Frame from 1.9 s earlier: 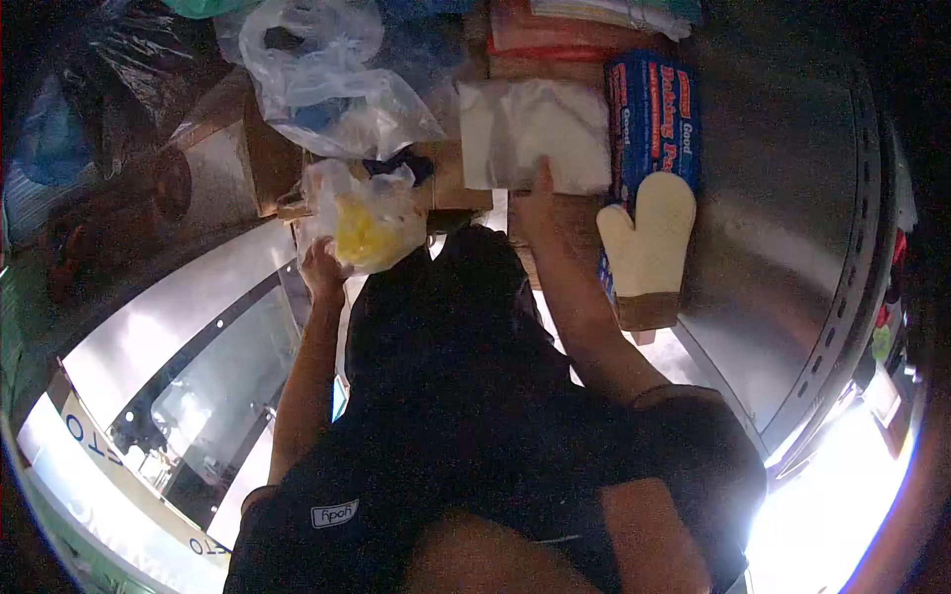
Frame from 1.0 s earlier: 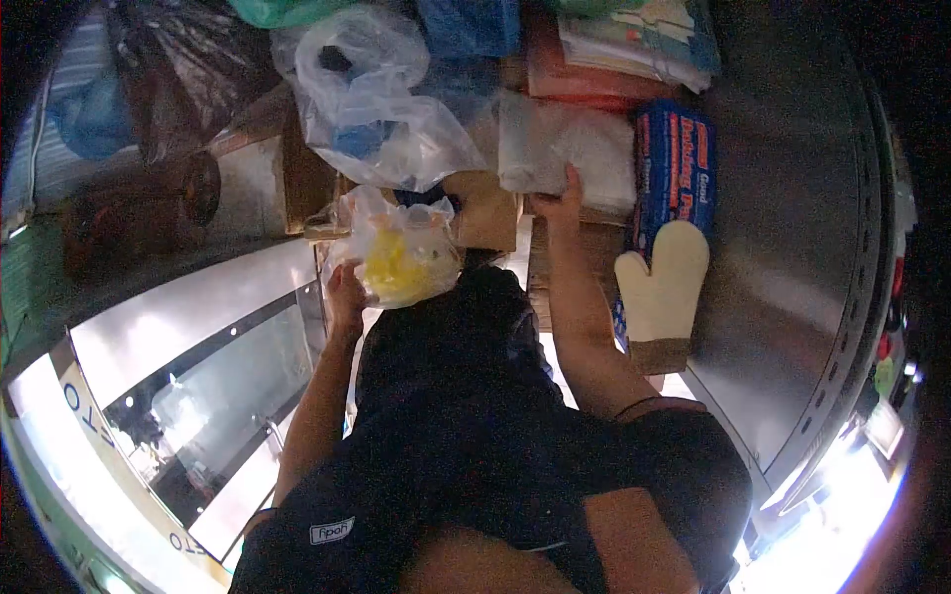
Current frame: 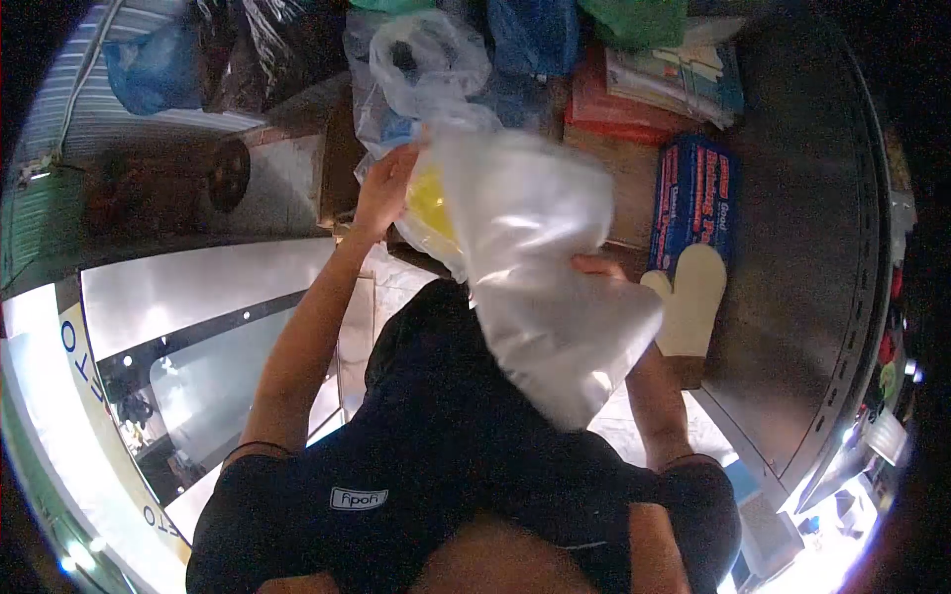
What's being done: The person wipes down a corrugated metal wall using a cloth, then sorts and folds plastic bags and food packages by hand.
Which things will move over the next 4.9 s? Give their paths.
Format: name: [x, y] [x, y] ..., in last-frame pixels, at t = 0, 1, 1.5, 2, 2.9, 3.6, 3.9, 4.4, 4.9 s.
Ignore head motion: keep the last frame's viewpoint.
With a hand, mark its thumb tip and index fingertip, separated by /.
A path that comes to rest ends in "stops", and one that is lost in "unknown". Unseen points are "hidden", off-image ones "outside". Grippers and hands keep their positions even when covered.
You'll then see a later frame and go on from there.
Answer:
translucent carrier bag with orange print: [425, 200] [405, 132] [367, 83] [317, 37] [264, 88] [313, 92] [321, 95] [395, 86] [418, 114]
stack of clear flat plastic bags: [538, 267] [466, 273] [452, 244] [398, 230] [445, 189] [430, 198] [439, 191] [451, 164] [437, 151]
left hand: [419, 156]/[419, 150] [350, 170]/[372, 177] [368, 224]/[390, 191] [252, 213]/[217, 195] [281, 224]/[222, 153] [279, 195]/[242, 152] [315, 186]/[286, 151] [407, 244]/[413, 181] [380, 193]/[350, 153]
right hand: [567, 255]/[548, 247] [488, 231]/[472, 235] [483, 219]/[465, 217] [459, 188]/[446, 184] [481, 168]/[463, 164] [485, 174]/[478, 165] [485, 169]/[466, 157] [517, 158]/[483, 138] [471, 149]/[493, 129]

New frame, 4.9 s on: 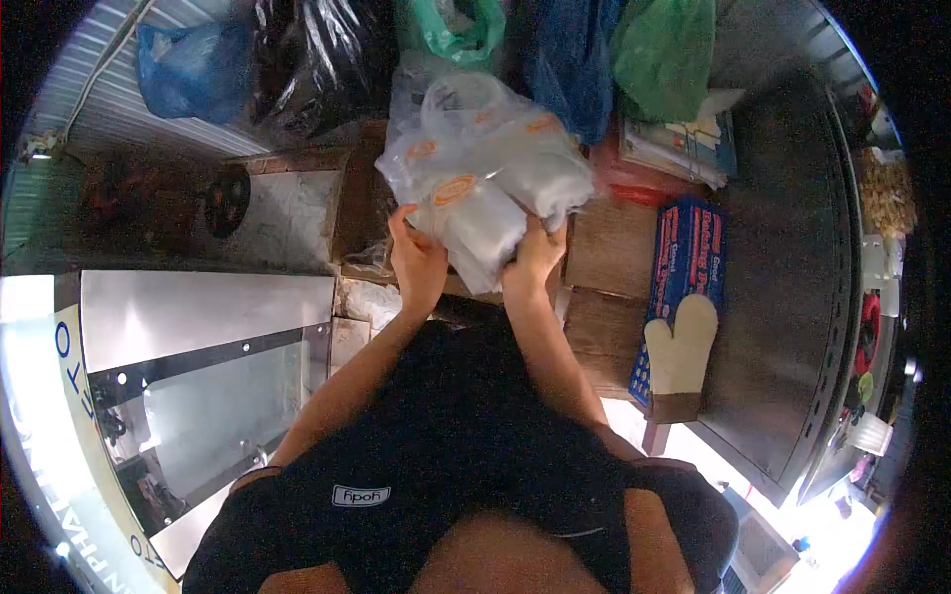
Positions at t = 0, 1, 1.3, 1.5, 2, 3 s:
translucent carrier bag with orange print: [483, 171] [513, 165] [506, 185] [518, 165] [578, 126] [603, 184]
stack of clear flat plastic bags: [498, 208] [535, 189] [523, 202] [526, 181] [569, 162] [593, 230]
left hand: [437, 241]/[416, 199] [555, 239]/[543, 237] [548, 275]/[546, 274] [541, 267]/[550, 251] [526, 220]/[483, 157] [545, 213]/[540, 197]
right hand: [526, 209]/[545, 192] [540, 244]/[554, 223] [571, 224]/[562, 213] [566, 210]/[575, 196] [590, 188]/[622, 187] [600, 270]/[621, 250]

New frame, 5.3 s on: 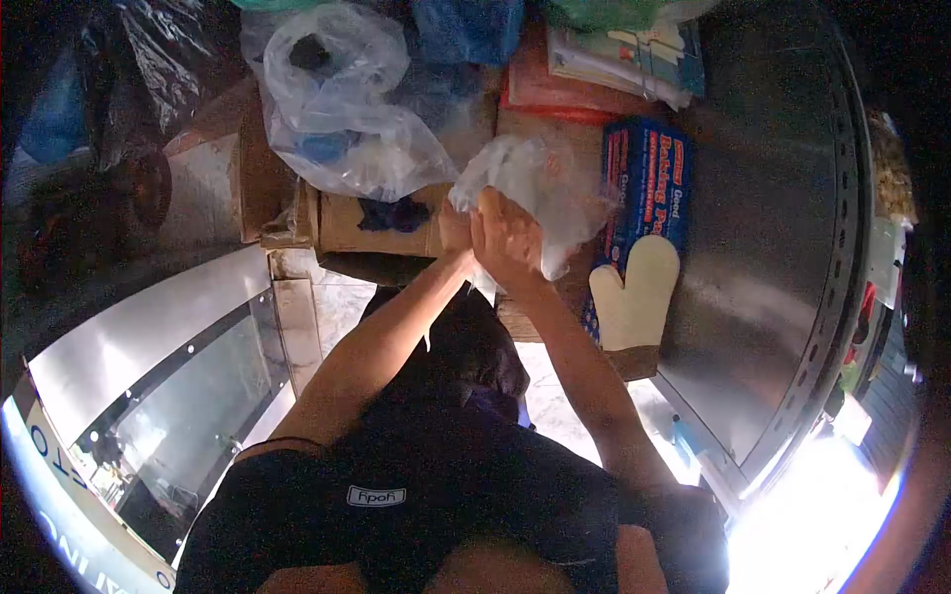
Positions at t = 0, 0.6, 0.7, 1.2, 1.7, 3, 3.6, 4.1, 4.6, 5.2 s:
translucent carrier bag with orange print: [538, 190] [548, 227] [555, 229] [571, 237] [547, 217] [499, 194] [473, 218] [463, 228] [330, 298] [337, 246]
dark blue cloth: [394, 215] [394, 215] [394, 215] [394, 215] [394, 215] [394, 215] [394, 215] [394, 215] [394, 215] [319, 265]
left hand: [485, 220]/[480, 199] [542, 264]/[524, 231] [543, 252]/[532, 230] [565, 262]/[553, 262] [549, 263]/[531, 254] [468, 248]/[472, 253] [431, 234]/[453, 229] [450, 244]/[448, 242] [309, 325]/[320, 317] [311, 294]/[314, 286]
right hand: [477, 213]/[487, 198] [584, 211]/[593, 186] [595, 209]/[600, 188] [544, 279]/[556, 253] [509, 212]/[523, 182] [530, 225]/[536, 212] [457, 253]/[466, 229] [490, 270]/[496, 247] [408, 245]/[410, 231] [315, 291]/[297, 266]

